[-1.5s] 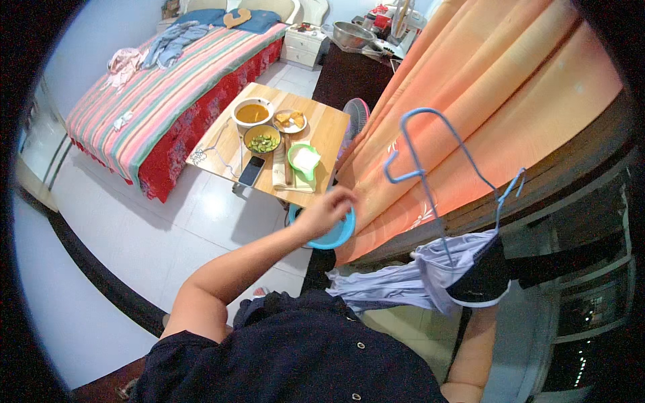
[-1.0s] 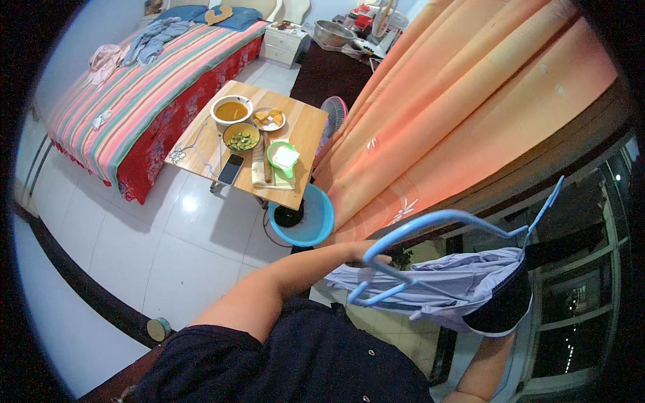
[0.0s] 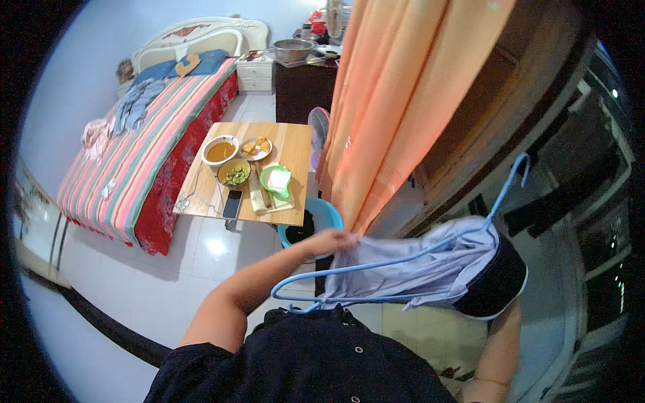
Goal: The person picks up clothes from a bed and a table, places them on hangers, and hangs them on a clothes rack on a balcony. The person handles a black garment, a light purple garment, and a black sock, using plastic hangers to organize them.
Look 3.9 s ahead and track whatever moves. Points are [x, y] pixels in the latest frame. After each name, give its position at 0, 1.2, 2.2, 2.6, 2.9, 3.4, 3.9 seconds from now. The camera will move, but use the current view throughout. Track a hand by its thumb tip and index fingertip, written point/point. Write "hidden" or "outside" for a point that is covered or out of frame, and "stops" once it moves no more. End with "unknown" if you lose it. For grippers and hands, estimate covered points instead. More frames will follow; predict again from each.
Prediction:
light purple jacket with black visor: [428, 267] [408, 228] [417, 192] [412, 179] [425, 202] [492, 260] [542, 258]
blue plastic hanger: [438, 257] [465, 177] [433, 111] [423, 99] [452, 137] [534, 214] [581, 231]
left hand: [352, 243]/[352, 246] [400, 175]/[408, 153] [389, 110]/[386, 105] [374, 96]/[370, 92] [410, 130]/[406, 126] [508, 204]/[508, 197] [563, 229]/[564, 221]
right hand: [501, 248]/[507, 236] [485, 219]/[493, 208] [508, 225]/[525, 204] [514, 249]/[513, 238] [506, 268]/[512, 256] [536, 323]/[547, 303] [578, 278]/[583, 275]

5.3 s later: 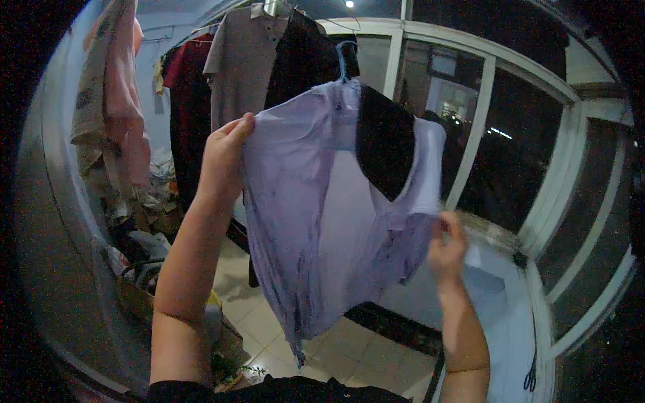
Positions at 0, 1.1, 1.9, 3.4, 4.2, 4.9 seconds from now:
light purple jacket with black visor: [333, 201] [383, 77] [390, 115] hidden hidden hidden
left hand: [251, 112]/[260, 119] outside [375, 80]/[365, 50] unknown
right hand: [435, 222]/[438, 212] [438, 44]/[439, 33] [414, 115]/[414, 100] unknown

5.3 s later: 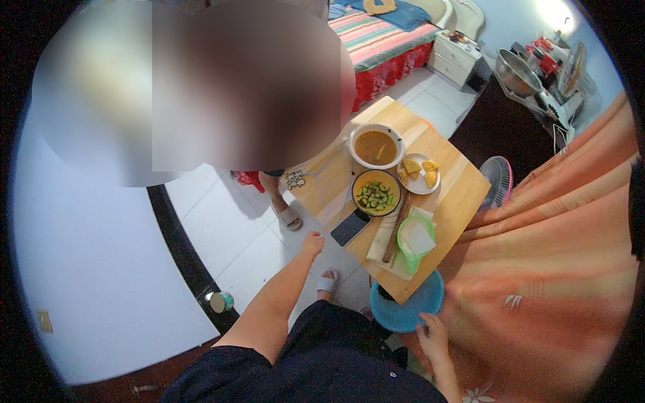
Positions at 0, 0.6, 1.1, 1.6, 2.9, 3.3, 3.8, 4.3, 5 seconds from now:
thin pale blue hanger: [324, 186] [327, 187] [277, 242] [291, 348] [317, 391] outside outside outside outside
left hand: [322, 239]/[318, 236] [324, 210]/[324, 212] [279, 252]/[284, 253] [279, 325]/[284, 326] [289, 377]/[294, 359] [297, 396]/[304, 376] [285, 394]/[295, 383] [286, 394]/[286, 380] [276, 388]/[277, 376]
right hand: [417, 328]/[420, 316] [393, 308]/[396, 299] [395, 320]/[396, 312] [412, 310]/[413, 298] [419, 335]/[412, 341] [401, 340]/[394, 347] [389, 337]/[379, 328] [409, 311]/[396, 306] [402, 320]/[394, 315]

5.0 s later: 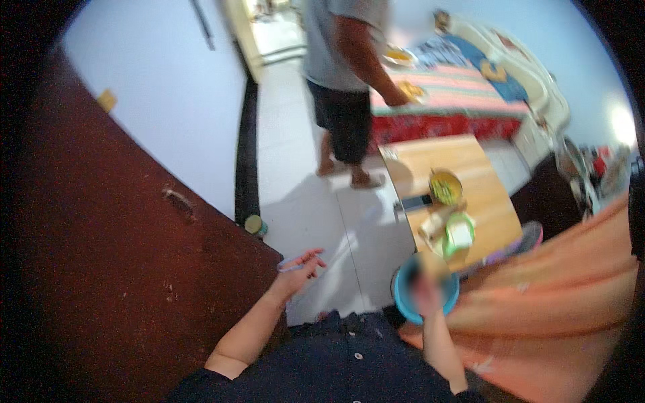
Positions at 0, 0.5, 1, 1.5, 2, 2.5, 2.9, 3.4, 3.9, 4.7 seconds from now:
thin pale blue hanger: [324, 264] [335, 278] [330, 291] [340, 286] [386, 268] [451, 277] [460, 262] [465, 271] [423, 252] [356, 346]
small black garment: [414, 276] [414, 276] [414, 276] [417, 281] [459, 280] [495, 289] [474, 288] [472, 296] [463, 310] outside
left hand: [316, 259]/[321, 252] [323, 281]/[327, 277] [321, 294]/[321, 294] [332, 288]/[331, 288] [384, 277]/[387, 274] [440, 308]/[451, 289] [459, 283]/[469, 270] [464, 294]/[476, 282] [421, 288]/[427, 274] [368, 352]/[366, 349]
right hand: [429, 276]/[425, 270] [412, 308]/[413, 306] [419, 291]/[419, 294] [424, 298]/[424, 297] [459, 309]/[459, 299] [492, 321]/[488, 305] [469, 316]/[464, 309] [440, 305]/[463, 296] [469, 316]/[466, 301] outside

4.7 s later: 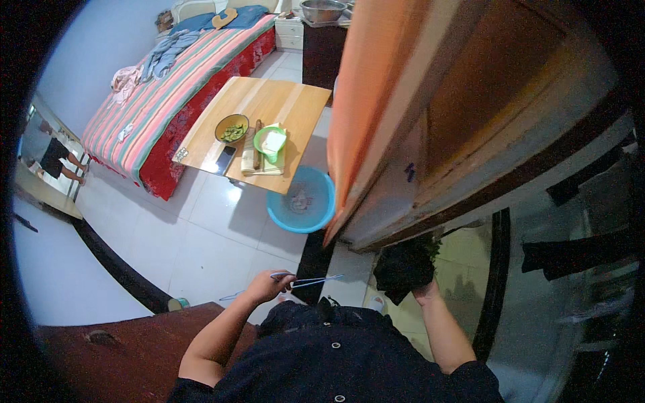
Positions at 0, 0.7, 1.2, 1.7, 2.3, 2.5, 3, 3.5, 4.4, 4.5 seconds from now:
thin pale blue hanger: [282, 285] [371, 310] [401, 297] [475, 268] [511, 247] [498, 230] [523, 191] [531, 165] [493, 178] [489, 170]
small black garment: [405, 268] [485, 254] [483, 231] [493, 230] [521, 233] [518, 209] [519, 196] [525, 187] [504, 196] [507, 199]
left hand: [293, 278]/[293, 279] [383, 282]/[384, 281] [405, 275]/[404, 273] [475, 241]/[471, 238] [517, 214]/[512, 209] [505, 197]/[499, 193] [526, 194]/[523, 186] [529, 193]/[530, 186] [496, 184]/[493, 175] [492, 180]/[489, 171]
right hand: [421, 262]/[415, 255] [496, 244]/[486, 236] [493, 219]/[482, 213] [505, 215]/[489, 213] [520, 242]/[530, 215] [529, 215]/[523, 196] [513, 178]/[503, 180] [509, 168]/[499, 166] [512, 186]/[504, 187] [521, 197]/[517, 194]

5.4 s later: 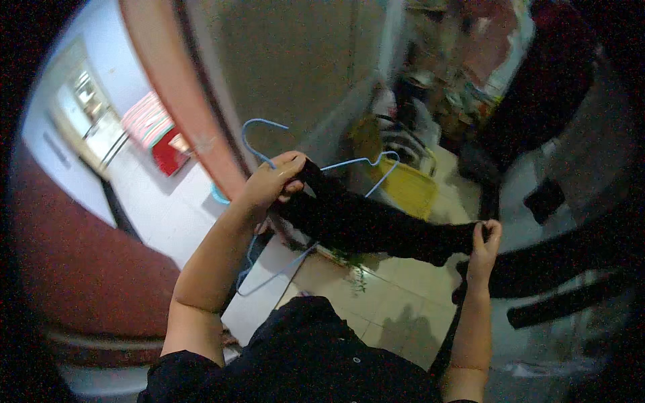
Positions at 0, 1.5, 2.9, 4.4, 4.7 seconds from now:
thin pale blue hanger: [307, 196] [76, 195] [90, 151] [98, 139] [103, 126]
small black garment: [368, 224] [122, 195] [102, 158] [103, 136] [113, 125]
left hand: [302, 156]/[307, 168] [71, 191]/[73, 189] [85, 148]/[87, 147] [101, 137]/[100, 135] [100, 117]/[102, 116]
right hand: [479, 225]/[483, 225] [151, 162]/[149, 164] [115, 145]/[116, 146] [97, 115]/[97, 121] [119, 108]/[122, 110]

